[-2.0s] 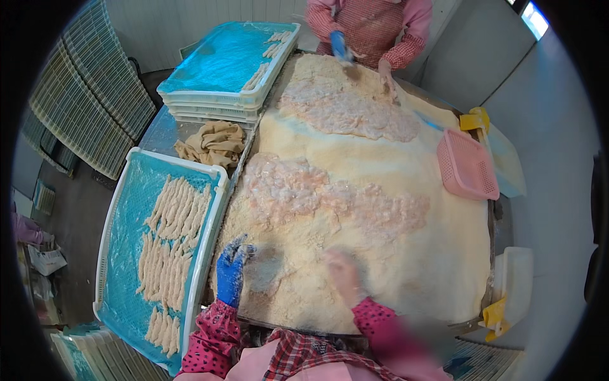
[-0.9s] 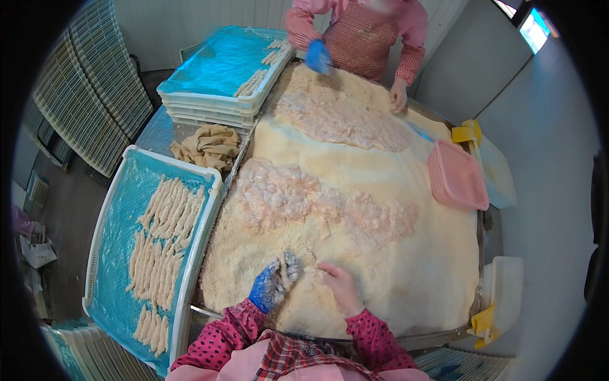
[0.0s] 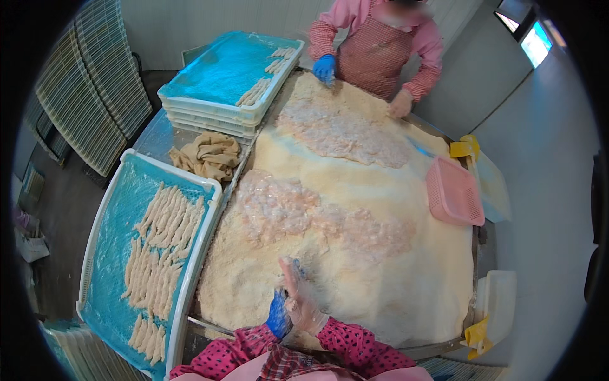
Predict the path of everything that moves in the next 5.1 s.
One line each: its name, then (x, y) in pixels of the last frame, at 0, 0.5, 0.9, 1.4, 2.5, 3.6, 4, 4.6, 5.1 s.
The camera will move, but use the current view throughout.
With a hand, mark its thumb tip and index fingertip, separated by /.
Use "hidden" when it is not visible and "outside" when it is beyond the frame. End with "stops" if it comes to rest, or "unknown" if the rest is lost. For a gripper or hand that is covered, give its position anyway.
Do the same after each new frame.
breaded chicken strip: (290, 286) (122, 187) (146, 206) stops
breaded chicken strip: hidden hidden (331, 229) (332, 232) (301, 274) (274, 280) (295, 286) (273, 289) (126, 264)
left hand: (287, 283)/(292, 269) (123, 187)/(132, 183) (170, 206)/(174, 194) (262, 300)/(264, 279) (279, 293)/(283, 272) (258, 274)/(269, 261) (281, 278)/(289, 263) (257, 275)/(270, 265) (113, 253)/(116, 248)
right hand: (282, 299)/(284, 263) (325, 235)/(322, 228) (333, 237)/(335, 227) (332, 242)/(334, 235) (316, 289)/(322, 270) (276, 301)/(274, 288) (286, 288)/(281, 265) (299, 251)/(309, 231) (309, 233)/(312, 226)

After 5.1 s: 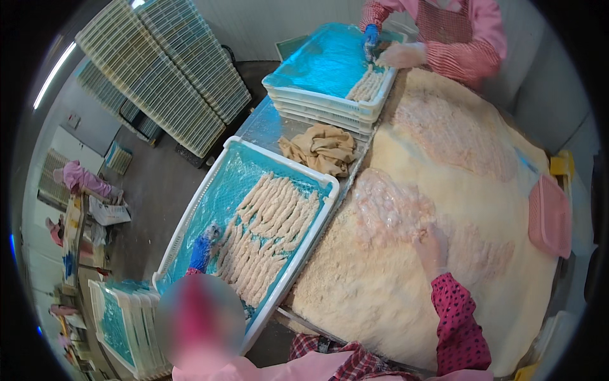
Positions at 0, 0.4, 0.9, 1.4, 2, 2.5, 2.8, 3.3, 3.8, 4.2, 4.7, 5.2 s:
breaded chicken strip: (420, 234) (421, 257) (410, 286) (395, 299) (387, 277) (217, 227) (222, 236) stops
breaded chicken strip: hidden hidden hidden hidden hidden (459, 239) (426, 270) (424, 293) (401, 281) (410, 292) (394, 294) (215, 218)
left hand: (209, 230)/(213, 225) (246, 222)/(247, 206) (374, 290)/(384, 275) (391, 281)/(405, 283) (373, 261)/(388, 256) (205, 217)/(210, 212) (258, 227)/(257, 209) (398, 298)/(410, 286) (365, 286)/(377, 272) (389, 292)/(391, 280) (379, 287)/(387, 275) (209, 211)/(215, 203)
right hand: (420, 237)/(424, 230) (420, 269)/(422, 260) (423, 302)/(431, 284) (426, 285)/(432, 266) (400, 270)/(416, 244) (453, 241)/(457, 238) (427, 292)/(430, 280) (426, 312)/(432, 304) (420, 300)/(425, 287) (420, 307)/(426, 296) (388, 301)/(394, 272) (441, 242)/(441, 236)

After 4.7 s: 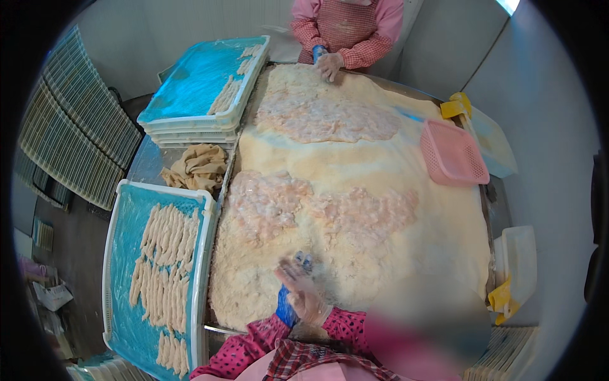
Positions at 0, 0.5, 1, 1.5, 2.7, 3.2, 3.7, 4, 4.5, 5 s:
breaded chicken strip: (298, 283) (124, 266) (130, 278) stops
breaded chicken strip: hidden hidden (353, 252) (335, 263) (309, 276) (301, 278) (289, 279) (307, 292) (293, 284) (119, 219)
left hand: (289, 281)/(294, 268) (118, 261)/(121, 253) (196, 265)/(185, 245) (325, 241)/(328, 230) (280, 269)/(282, 261) (279, 274)/(277, 266) (270, 266)/(289, 255) (279, 279)/(286, 255) (285, 281)/(293, 268) (130, 219)/(130, 213)
right hand: (287, 291)/(283, 263) (331, 220)/(328, 214) (343, 262)/(345, 252) (338, 278)/(344, 263) (338, 284)/(334, 271) (326, 283)/(324, 274) (304, 291)/(303, 280) (292, 297)/(281, 277) (278, 312)/(274, 269) (297, 231)/(296, 224)

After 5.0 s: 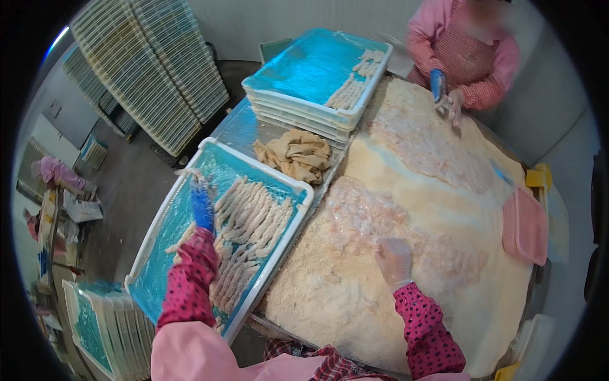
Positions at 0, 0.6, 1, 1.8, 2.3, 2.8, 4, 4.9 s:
breaded chicken strip: (194, 175) (226, 191) stops
breaded chicken strip: (378, 246) (357, 300) (381, 314) (386, 303) (375, 303) (394, 317) (330, 296) (343, 298)
left hand: (208, 179)/(208, 173) (326, 277)/(324, 257) (368, 288)/(371, 280) (352, 306)/(364, 296) (360, 297)/(371, 285) (385, 312)/(389, 298) (318, 268)/(336, 268) (330, 273)/(349, 270)
right hand: (379, 251)/(381, 244) (357, 315)/(357, 301) (386, 330)/(386, 320) (397, 314)/(401, 301) (369, 312)/(372, 297) (378, 334)/(376, 312) (401, 315)/(399, 309) (381, 290)/(381, 286)

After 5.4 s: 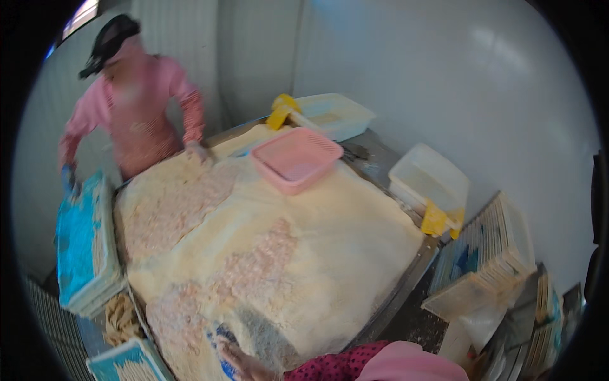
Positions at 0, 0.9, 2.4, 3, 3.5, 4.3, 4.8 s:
breaded chicken strip: (228, 351) (231, 358) outside outside outside stops
breaded chicken strip: hidden hidden hidden (249, 248) (250, 340) (259, 350) (233, 356)
breaded chicken strip: hidden hidden hidden hidden hidden (234, 291) (269, 327)
left hand: (244, 341)/(222, 325) (252, 358)/(236, 343) outside/(216, 370) unknown
right hand: (230, 369)/(223, 341) (236, 371)/(227, 350) (232, 268)/(232, 261) (242, 252)/(241, 249) (279, 340)/(273, 333) (235, 298)/(234, 294) (282, 324)/(274, 314)

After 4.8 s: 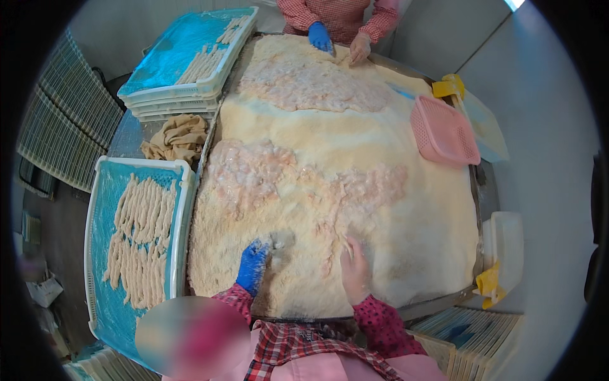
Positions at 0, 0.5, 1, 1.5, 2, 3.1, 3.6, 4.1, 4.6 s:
breaded chicken strip: (269, 245) (263, 267) (134, 327) stops
breaded chicken strip: (331, 246) (302, 266) (299, 263) (295, 260) (274, 253) (280, 271) (139, 255) (110, 254) (110, 261)
left hand: (268, 247)/(269, 236) (243, 255)/(263, 245) (116, 319)/(115, 313) (283, 269)/(288, 237) (275, 264)/(273, 248) (252, 275)/(251, 248) (137, 250)/(151, 241) (103, 236)/(109, 237) (107, 277)/(105, 270)
right hand: (345, 253)/(346, 238) (283, 263)/(296, 236) (350, 226)/(353, 215) (304, 261)/(309, 242) (315, 236)/(318, 221) (272, 269)/(267, 235) (318, 258)/(313, 240) (316, 229)/(310, 215) (335, 231)/(330, 221)

